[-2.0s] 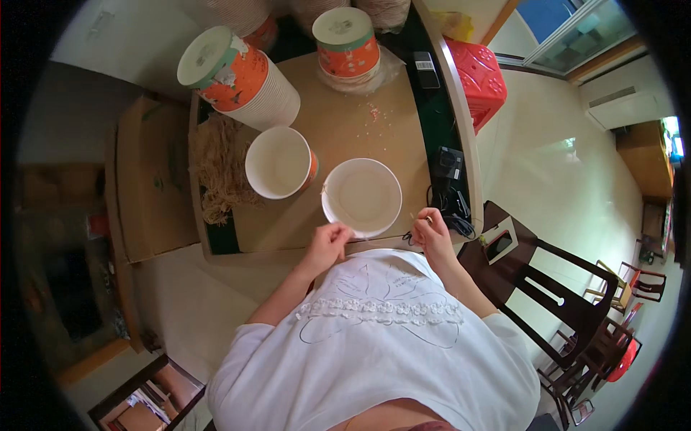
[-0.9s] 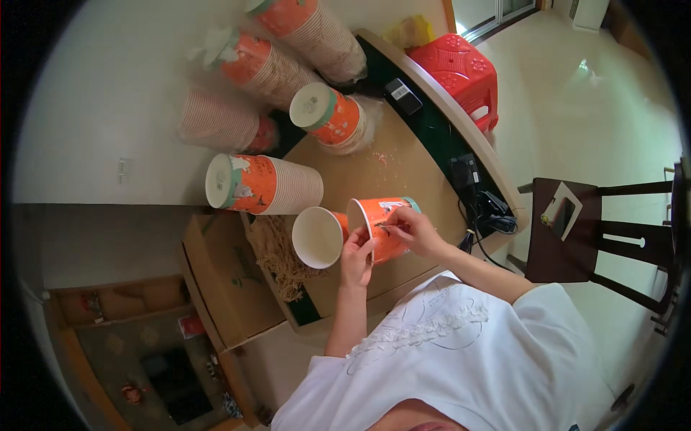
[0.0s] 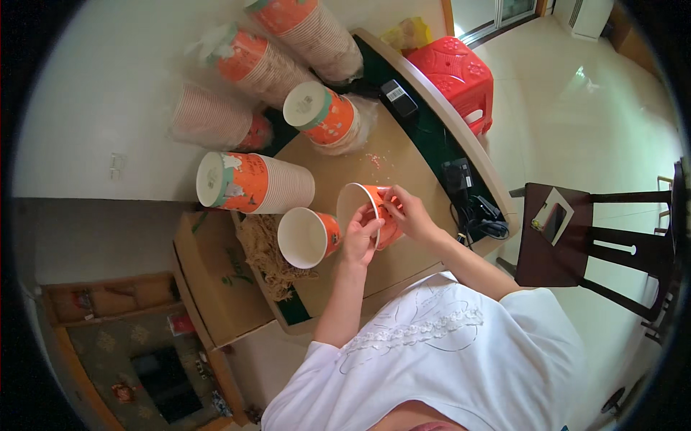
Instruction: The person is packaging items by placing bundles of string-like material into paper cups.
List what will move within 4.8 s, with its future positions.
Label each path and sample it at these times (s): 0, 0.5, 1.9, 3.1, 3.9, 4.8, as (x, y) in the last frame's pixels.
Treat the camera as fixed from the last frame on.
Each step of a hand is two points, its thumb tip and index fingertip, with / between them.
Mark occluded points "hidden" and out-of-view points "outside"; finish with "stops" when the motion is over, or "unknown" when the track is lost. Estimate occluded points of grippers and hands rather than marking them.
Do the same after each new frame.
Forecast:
orange paper cup: (367, 213) (370, 220) (385, 235) (382, 226) (381, 215) (379, 218)
piece of tan twine: (381, 205) (378, 223) (402, 223) (406, 224) (411, 209) (409, 212)
left hand: (381, 222)/(374, 201) (387, 233)/(380, 210) (396, 220)/(397, 221) (409, 232)/(409, 231) (409, 209)/(412, 214) (405, 214)/(408, 213)
right hand: (385, 206)/(387, 201) (394, 211)/(394, 208) (406, 216)/(403, 212) (411, 217)/(410, 213) (414, 211)/(413, 207) (413, 215)/(412, 213)

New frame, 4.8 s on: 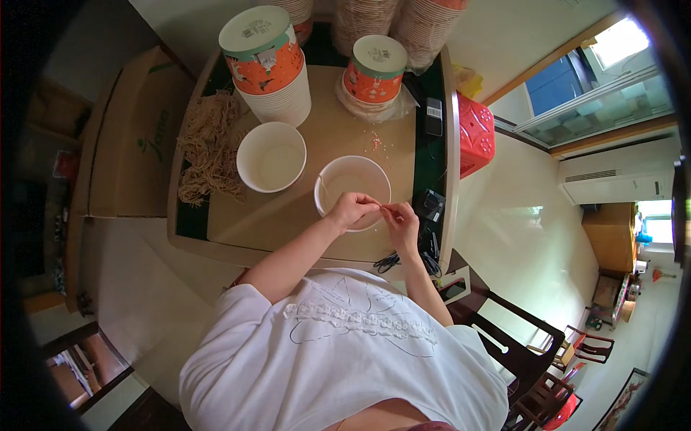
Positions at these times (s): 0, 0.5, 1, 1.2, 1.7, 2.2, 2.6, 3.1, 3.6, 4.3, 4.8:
orange paper cup: (352, 192) (352, 192) (353, 192) (352, 192) (353, 192) (351, 192) (350, 192) (351, 192) (351, 192) (353, 241) (355, 241)
piece of tan twine: (381, 206) (379, 208) (375, 205) (376, 207) (375, 208) (373, 204) (372, 201) (370, 200) (371, 204) (368, 200) (364, 200)
left hand: (378, 205)/(379, 205) (375, 207)/(376, 210) (371, 199)/(371, 201) (375, 201)/(375, 205) (370, 204)/(372, 205) (369, 201)/(369, 203) (369, 191)/(368, 198) (367, 192)/(363, 194) (363, 202)/(361, 196) (362, 193)/(366, 197) (345, 184)/(349, 189)
right hand: (383, 211)/(384, 208) (382, 210)/(383, 209) (379, 212)/(382, 210) (380, 211)/(382, 210) (381, 212)/(383, 209) (378, 209)/(379, 206) (376, 208)/(378, 205) (375, 210)/(377, 207) (379, 206)/(390, 188) (370, 206)/(372, 205) (377, 214)/(378, 211)

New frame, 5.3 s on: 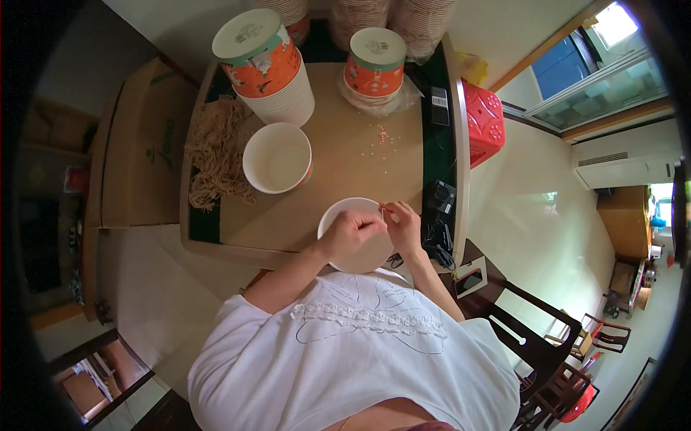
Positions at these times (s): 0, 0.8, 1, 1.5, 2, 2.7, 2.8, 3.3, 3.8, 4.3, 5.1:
orange paper cup: (356, 236) (386, 98) (404, 27) (385, 47) (374, 44) (370, 60) stops
orange paper cup: (278, 158) (278, 158) (278, 158) (278, 158) (278, 158) (278, 158) (278, 158) (301, 177) (314, 202) (291, 203) (291, 203)
piece of tan twine: (382, 217) (425, 171) (427, 101) hidden hidden hidden hidden hidden hidden hidden hidden
piece of tan twine: hidden hidden hidden hidden hidden hidden hidden hidden hidden (258, 185) (282, 215)
left hand: (380, 227)/(382, 233) (416, 198)/(417, 193) (405, 123)/(410, 117) (396, 94)/(401, 83) (399, 120)/(401, 112) (230, 238)/(225, 243) (209, 259)/(207, 261) (170, 233)/(167, 229) (236, 182)/(235, 189) (249, 176)/(252, 178) (312, 240)/(311, 240)
right hand: (385, 212)/(384, 206) (440, 130)/(430, 133) (428, 55)/(444, 41) (411, 62)/(408, 49) (395, 48)/(387, 36) (369, 57)/(365, 41) (357, 72)/(355, 59) (350, 172)/(352, 149) (376, 189)/(382, 171) (366, 195)/(361, 183) (266, 178)/(268, 185)

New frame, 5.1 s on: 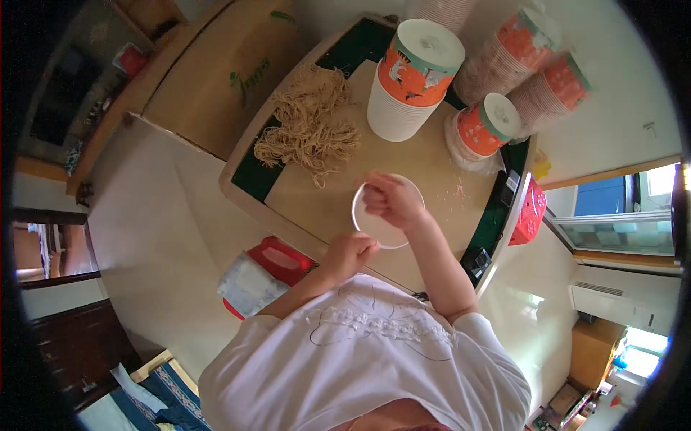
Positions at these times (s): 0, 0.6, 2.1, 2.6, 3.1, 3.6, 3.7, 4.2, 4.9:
orange paper cup: (389, 212) (389, 212) (389, 214) (371, 237) (352, 216) (371, 214) (370, 213) (367, 217) (377, 231)
piece of tan twine: (365, 215) (474, 218) (429, 221) (431, 225) (423, 223) (431, 219) (431, 219) (427, 220) (408, 235)
left hand: (375, 250)/(373, 249) (388, 302)/(384, 297) (373, 188)/(374, 180) (392, 211)/(400, 203) (375, 245)/(375, 232) (378, 234)/(383, 221) (379, 235)/(383, 220) (387, 231)/(389, 228) (393, 226)/(397, 232)
right hand: (373, 176)/(372, 184) (486, 191)/(485, 186) (430, 225)/(432, 224) (405, 231)/(402, 231) (400, 231)/(398, 232) (388, 227)/(392, 224) (389, 226)/(392, 224) (397, 233)/(400, 230) (402, 261)/(400, 253)

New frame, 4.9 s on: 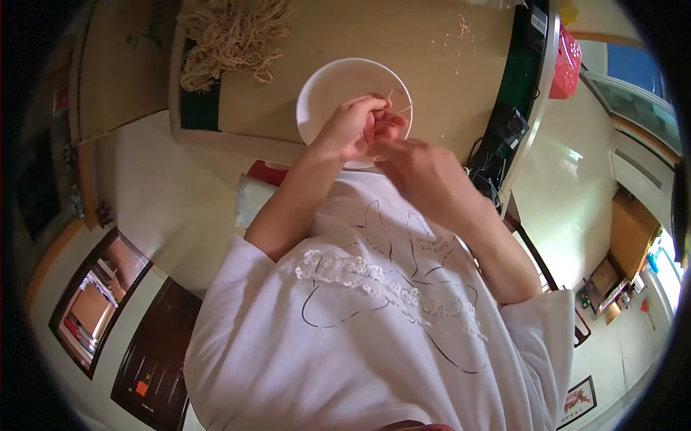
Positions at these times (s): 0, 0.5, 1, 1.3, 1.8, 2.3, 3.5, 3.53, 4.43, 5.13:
orange paper cup: (354, 111) (349, 113) (343, 104) (342, 105) (339, 98) (345, 92) stops
piece of tan twine: (397, 110) (381, 101) (379, 99) (380, 89) (386, 96) (391, 98) (391, 103) (391, 103) (391, 97) (389, 102)
left hand: (376, 99)/(384, 105) (376, 96)/(374, 99) (379, 114)/(388, 104) (380, 104)/(383, 96) (389, 107)/(386, 104) (391, 98)/(390, 103) (383, 99)/(389, 98) stops
right hand: (392, 157)/(386, 144) (397, 98)/(396, 94) (386, 88)/(388, 84) (384, 82)/(384, 79) (393, 94)/(391, 93) (401, 104)/(399, 100) (400, 104)/(400, 99) (400, 104)/(400, 99) (396, 104)/(398, 95) (393, 112)/(394, 105)

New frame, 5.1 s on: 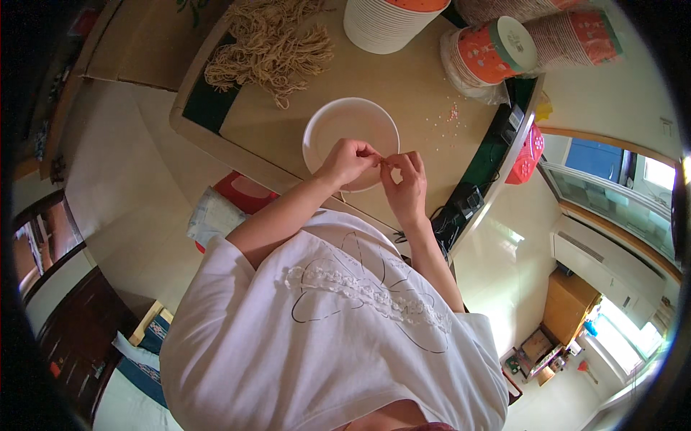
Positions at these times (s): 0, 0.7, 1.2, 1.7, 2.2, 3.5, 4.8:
orange paper cup: (351, 144) (348, 152) (347, 186) (354, 190) (355, 190) (351, 187) (354, 172)
piece of tan twine: (382, 161) (376, 155) (385, 149) (377, 147) (376, 149) (379, 149) hidden
left hand: (378, 158)/(378, 159) (367, 149)/(366, 150) (386, 136)/(382, 134) (381, 130)/(378, 131) (382, 126)/(379, 126) (378, 123)/(378, 127) (369, 106)/(388, 97)
right hand: (385, 170)/(388, 164) (386, 169)/(388, 166) (388, 166)/(395, 146) (384, 150)/(386, 147) (382, 154)/(387, 148) (382, 158)/(387, 154) (369, 164)/(370, 147)

